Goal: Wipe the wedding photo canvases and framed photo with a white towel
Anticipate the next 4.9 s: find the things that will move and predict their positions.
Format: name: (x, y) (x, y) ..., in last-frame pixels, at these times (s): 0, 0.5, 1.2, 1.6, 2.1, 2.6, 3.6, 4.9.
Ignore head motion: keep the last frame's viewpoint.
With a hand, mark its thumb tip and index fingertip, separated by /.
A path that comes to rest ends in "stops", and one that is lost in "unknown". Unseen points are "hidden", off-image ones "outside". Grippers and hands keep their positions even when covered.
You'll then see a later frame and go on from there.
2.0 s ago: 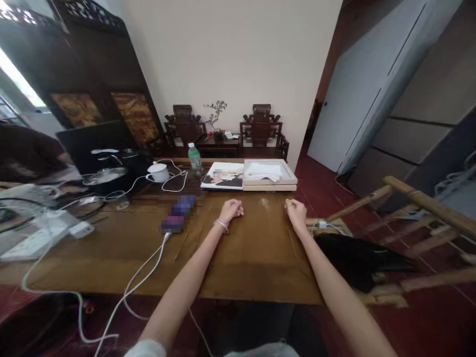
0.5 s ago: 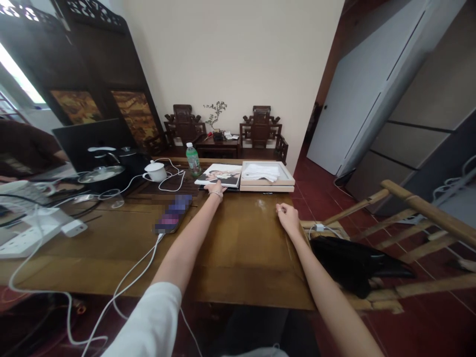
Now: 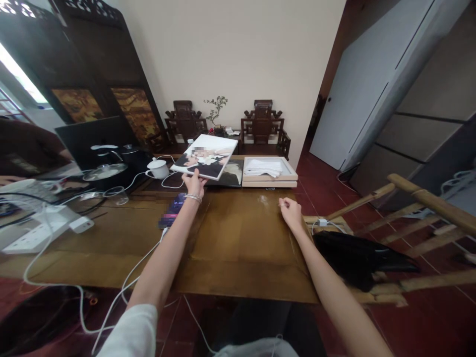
wedding couple portrait canvas: (206, 157) (239, 182) (257, 216) stops
folded white towel: (264, 168) (264, 168) (264, 168) (264, 168) (264, 170) (266, 164) (279, 184) (304, 187)
left hand: (199, 169)/(192, 168) (202, 183)/(204, 185) (232, 207)/(232, 207) (229, 212)/(227, 206) (230, 213)/(227, 206) (231, 213)/(226, 207) (227, 201)/(222, 199) (233, 210)/(230, 200)
right hand: (280, 199)/(279, 207) (288, 189)/(271, 199) (279, 202)/(286, 209) (275, 204)/(286, 205) (262, 162)/(265, 160) (263, 155)/(267, 152) (296, 178)/(309, 171) (308, 206)/(303, 201)

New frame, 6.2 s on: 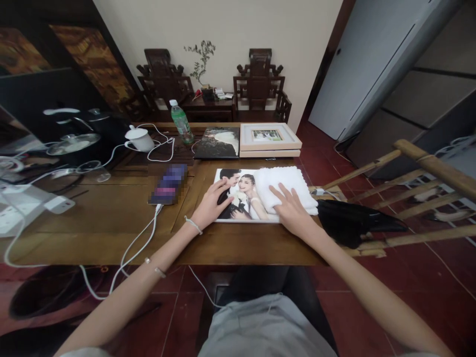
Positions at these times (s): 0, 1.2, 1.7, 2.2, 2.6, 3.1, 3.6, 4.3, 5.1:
folded white towel: (284, 190) (281, 190) (282, 196) (276, 175) (285, 208) (276, 175) (283, 202) (283, 204) (277, 186)
right hand: (283, 209)/(275, 212) (284, 209)/(273, 211) (284, 219)/(272, 222) (276, 190)/(264, 188) (285, 234)/(274, 237) (275, 189)/(264, 187) (281, 225)/(269, 226) (279, 228)/(269, 230) (272, 207)/(265, 204)

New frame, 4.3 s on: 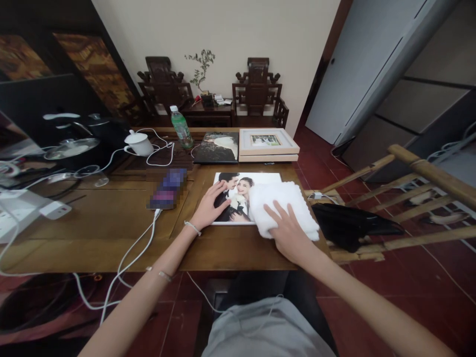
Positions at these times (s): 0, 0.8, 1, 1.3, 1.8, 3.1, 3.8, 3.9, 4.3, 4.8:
folded white towel: (283, 208) (276, 190) (281, 209) (275, 194) (277, 192) (281, 216) (276, 188) (279, 198) (277, 201) (272, 182)
right hand: (278, 232)/(269, 234) (272, 211)/(264, 207) (275, 238)/(269, 237) (270, 215)/(262, 211) (275, 212)/(266, 210) (274, 244)/(269, 248) (276, 207)/(264, 205) (279, 222)/(267, 222) (278, 226)/(265, 227) (272, 199)/(262, 198)

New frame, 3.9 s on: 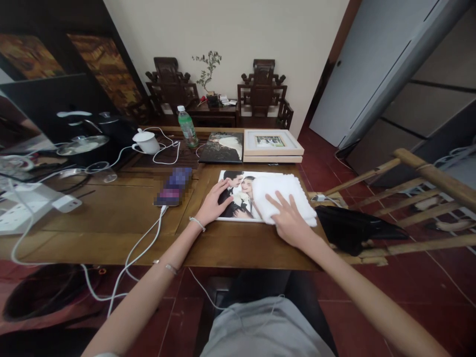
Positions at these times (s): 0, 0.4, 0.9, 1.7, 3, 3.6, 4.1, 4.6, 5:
folded white towel: (283, 199) (281, 202) (276, 183) (272, 180) (264, 194) (260, 183) (263, 203) (263, 185) (247, 194)
left hand: (233, 197)/(232, 183) (234, 196)/(232, 183) (234, 196)/(232, 184) (233, 195)/(233, 183) (231, 194)/(232, 181) (230, 194)/(234, 182) (231, 193)/(234, 182) (231, 194)/(233, 181) (223, 188)/(225, 172)
right hand: (282, 222)/(270, 223) (281, 227)/(268, 227) (276, 200)/(265, 199) (269, 194)/(259, 192) (257, 215)/(250, 214) (253, 195)/(243, 191) (254, 225)/(246, 225) (259, 202)/(247, 198) (242, 217)/(231, 218)

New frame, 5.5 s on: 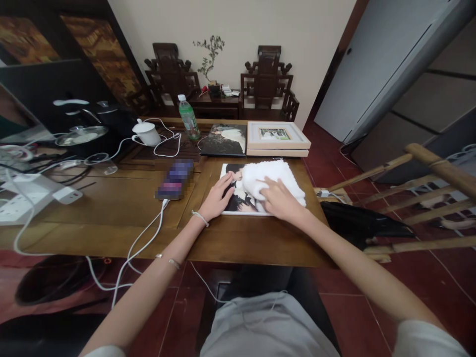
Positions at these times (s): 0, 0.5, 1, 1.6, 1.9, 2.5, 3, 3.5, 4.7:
folded white towel: (272, 182) (248, 166) (288, 184) (282, 181) (280, 168) (284, 207) (277, 169) (280, 214) (269, 196)
right hand: (269, 200)/(258, 199) (247, 177)/(238, 176) (292, 205)/(280, 206) (282, 200)/(271, 198) (280, 177)/(271, 177) (286, 237)/(272, 239) (277, 183)/(267, 182) (281, 248)/(268, 248) (264, 214)/(250, 213)

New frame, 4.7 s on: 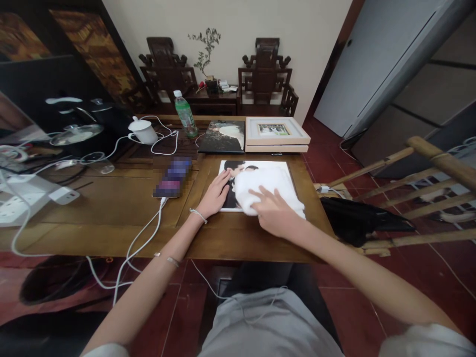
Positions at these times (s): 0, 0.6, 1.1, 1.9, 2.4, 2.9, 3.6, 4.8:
folded white towel: (268, 192) (267, 177) (261, 196) (268, 204) (264, 175) (248, 195) (261, 164) (290, 206)
left hand: (229, 185)/(235, 172) (230, 185)/(235, 172) (230, 185)/(234, 173) (229, 185)/(234, 172) (230, 185)/(234, 173) (215, 176)/(221, 162) (231, 187)/(235, 176) (231, 186)/(236, 173)
right hand: (263, 211)/(250, 210) (263, 195)/(253, 193) (254, 217)/(243, 216) (254, 228)/(249, 227) (255, 193)/(246, 188) (240, 222)/(232, 222) (252, 175)/(245, 174) (290, 238)/(280, 238)

